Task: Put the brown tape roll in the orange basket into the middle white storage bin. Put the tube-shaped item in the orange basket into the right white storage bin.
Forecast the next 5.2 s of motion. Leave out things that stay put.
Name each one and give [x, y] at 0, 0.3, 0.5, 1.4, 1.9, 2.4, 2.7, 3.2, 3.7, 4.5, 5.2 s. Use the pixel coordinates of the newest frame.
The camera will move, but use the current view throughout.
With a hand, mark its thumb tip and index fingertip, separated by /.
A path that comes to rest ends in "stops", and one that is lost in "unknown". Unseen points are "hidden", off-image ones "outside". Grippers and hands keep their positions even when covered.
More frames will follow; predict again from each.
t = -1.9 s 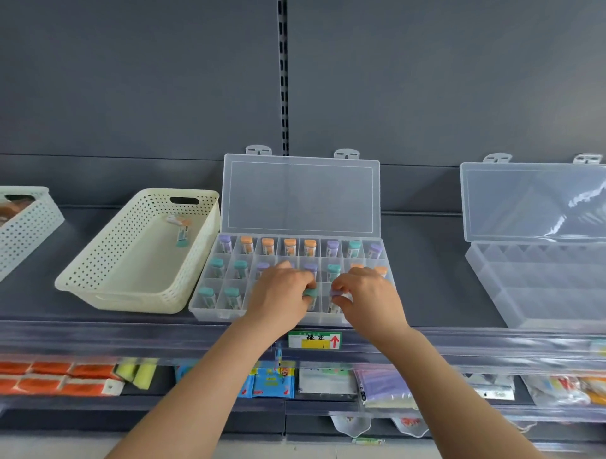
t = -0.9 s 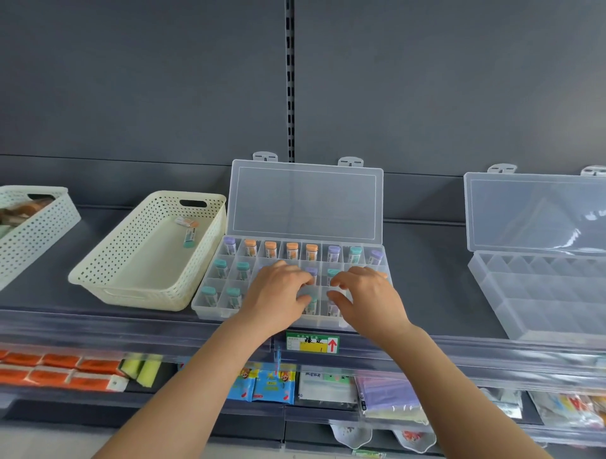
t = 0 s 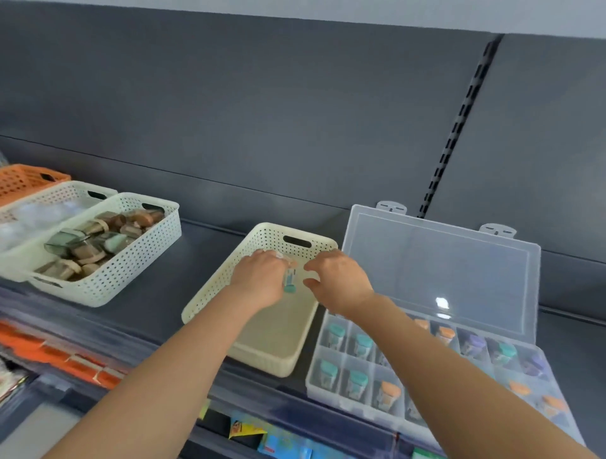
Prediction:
small teal-capped clear sharpener: [289, 282] [288, 281] [287, 279] [289, 271] [421, 356] [530, 418] [544, 432] [528, 435] stops
small orange-capped clear sharpener: [285, 260] [280, 256] [280, 256] [319, 255] [480, 364] [570, 427] [592, 449] [570, 455] stops
left hand: [277, 280]/[293, 258] [280, 284]/[297, 278] [276, 285]/[276, 283] [288, 271]/[292, 259] [414, 351]/[424, 343] [532, 415]/[536, 399] [554, 427]/[556, 413] [539, 431]/[539, 416] [541, 433]/[540, 415] [338, 412]/[332, 372] [27, 380]/[36, 354]
right hand: [309, 278]/[309, 269] [304, 260]/[292, 254] [295, 261]/[298, 264] [322, 255]/[325, 249] [470, 349]/[468, 336] [568, 417]/[564, 409] [591, 437]/[584, 427] [573, 445]/[557, 434] [568, 446]/[556, 418] [397, 401]/[387, 352] [124, 356]/[123, 319]

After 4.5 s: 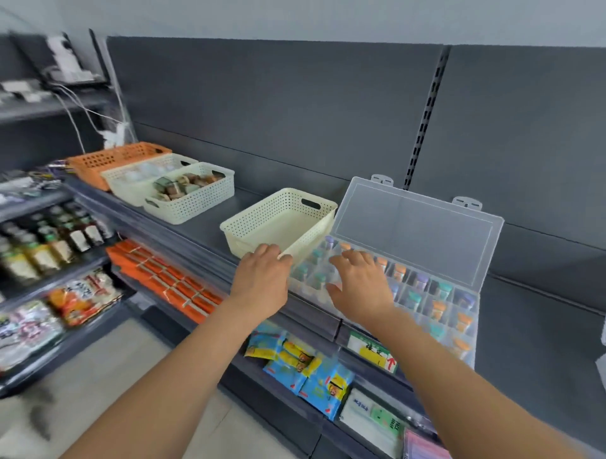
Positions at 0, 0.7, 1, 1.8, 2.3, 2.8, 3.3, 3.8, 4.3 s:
white perforated basket of sharpeners: [189, 192] [189, 192] [189, 192] [193, 194] [198, 194] [193, 175] [209, 170] [278, 233] [419, 289]
left hand: [291, 276]/[294, 258] [136, 234]/[141, 225] [125, 212]/[130, 204] [164, 181]/[173, 173] [174, 179]/[179, 178] [171, 157]/[179, 155] [189, 144]/[199, 147] [257, 191]/[266, 197] [386, 231]/[391, 239]
right hand: [332, 281]/[335, 255] [182, 236]/[185, 219] [169, 215]/[176, 202] [206, 188]/[213, 183] [219, 186]/[223, 189] [211, 171]/[215, 172] [233, 172]/[244, 168] [315, 243]/[330, 239] [502, 333]/[519, 320]

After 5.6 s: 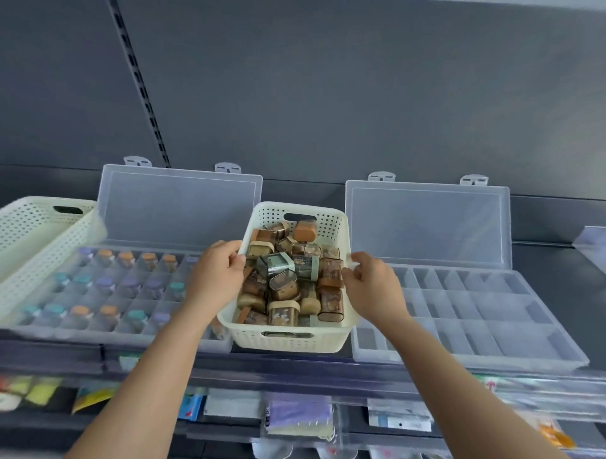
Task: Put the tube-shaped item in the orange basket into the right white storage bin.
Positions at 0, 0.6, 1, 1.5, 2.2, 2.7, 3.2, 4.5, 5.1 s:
green translucent pencil sharpener: [276, 264] [276, 264] [282, 274] [299, 235] [351, 273] [354, 278] [355, 279] [369, 267] [369, 267]
green translucent pencil sharpener: [306, 268] [306, 268] [315, 257] [327, 242] [380, 265] [378, 274] [379, 276] [386, 267] [386, 267]
left hand: [240, 252]/[246, 248] [248, 256]/[246, 250] [277, 272]/[285, 248] [298, 234]/[298, 213] [365, 266]/[371, 239] [362, 274]/[372, 256] [360, 273]/[368, 262] [330, 247]/[338, 238] [296, 274]/[299, 251]
right hand: [347, 267]/[348, 252] [340, 270]/[347, 255] [302, 271]/[289, 252] [319, 248]/[323, 226] [388, 269]/[385, 256] [386, 276]/[381, 263] [382, 273]/[376, 264] [367, 264]/[364, 246] [324, 278]/[323, 262]

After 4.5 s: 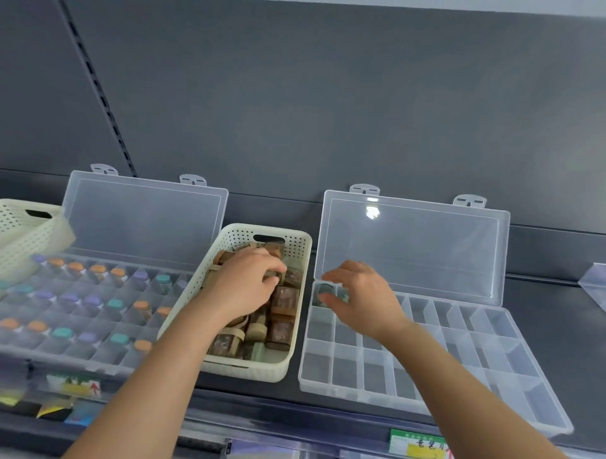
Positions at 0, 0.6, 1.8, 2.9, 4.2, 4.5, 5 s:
brown translucent pencil sharpener: hidden [235, 298] [375, 293] hidden [372, 300] stops
reddish-brown translucent pencil sharpener: [284, 301] [278, 301] [400, 300] hidden [396, 306] stops
tan translucent pencil sharpener: hidden hidden [221, 277] [221, 277] [258, 258] [314, 256] [433, 288]
brown translucent pencil sharpener: hidden hidden hidden hidden [287, 255] [344, 253] [458, 294]
left hand: [281, 273]/[293, 262] [239, 300]/[247, 274] [387, 304]/[374, 282] [351, 280]/[346, 264] [255, 245]/[265, 245] [314, 262]/[322, 235] [435, 296]/[433, 267]
right hand: [321, 294]/[321, 273] [275, 305]/[278, 286] [396, 303]/[400, 283] [355, 288]/[357, 271] [287, 260]/[282, 240] [344, 263]/[346, 231] [453, 302]/[456, 273]

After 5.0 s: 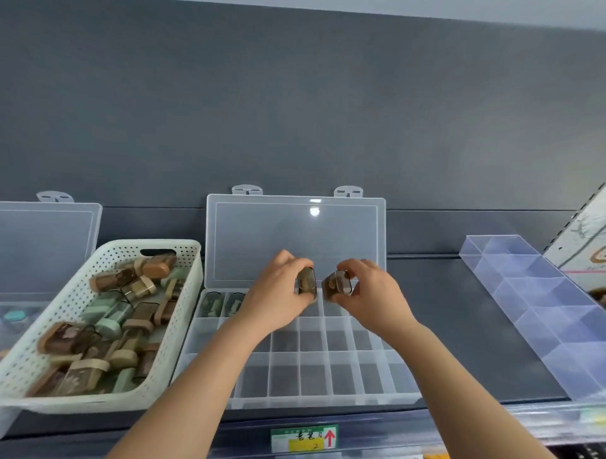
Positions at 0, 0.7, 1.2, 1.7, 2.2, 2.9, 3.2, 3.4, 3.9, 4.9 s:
tan translucent pencil sharpener: [307, 282] [312, 300] stops
brown translucent pencil sharpener: [337, 284] [336, 301] stops
reddish-brown translucent pencil sharpener: [66, 338] [66, 338] [66, 338] [66, 338] [86, 315] [115, 280] [212, 270] [280, 271] [362, 285] [359, 301]
tan translucent pencil sharpener: hidden hidden hidden hidden hidden [148, 300] [248, 292] [309, 291] [391, 288] [381, 300]
left hand: [314, 289]/[313, 260] [312, 305]/[315, 282] [315, 303]/[314, 284] [210, 298]/[221, 283] [67, 337]/[106, 310] [127, 288]/[123, 250] [219, 276]/[218, 240] [287, 277]/[282, 242] [368, 294]/[365, 269] [366, 299]/[357, 277]
right hand: [332, 292]/[335, 264] [329, 307]/[336, 293] [330, 305]/[330, 288] [260, 296]/[254, 281] [147, 340]/[128, 330] [157, 300]/[148, 278] [249, 283]/[242, 264] [308, 291]/[303, 264] [390, 295]/[384, 265] [380, 297]/[376, 289]

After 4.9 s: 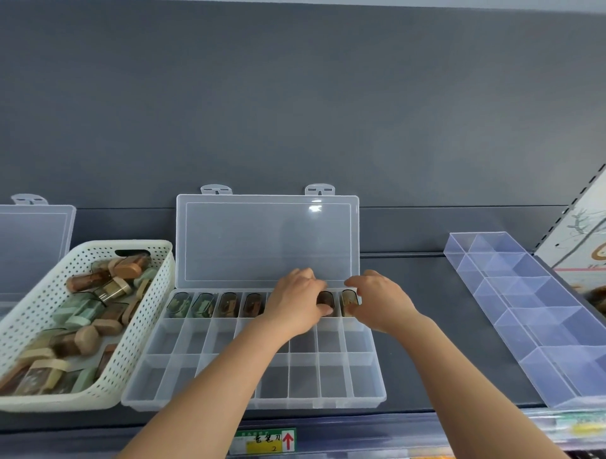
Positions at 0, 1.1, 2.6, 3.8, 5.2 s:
tan-rimmed translucent pencil sharpener: [40, 377] [56, 372] [15, 319] [169, 337] [165, 336]
brown translucent pencil sharpener: [78, 342] [93, 342] [89, 324] [195, 337] [189, 338]
left hand: [334, 300]/[328, 277] [74, 379]/[48, 369] [31, 328]/[17, 290] [169, 336]/[187, 312] [24, 374]/[26, 377]
right hand: [349, 298]/[348, 289] [75, 344]/[83, 336] [57, 342]/[69, 312] [179, 345]/[201, 321] [77, 373]/[80, 360]

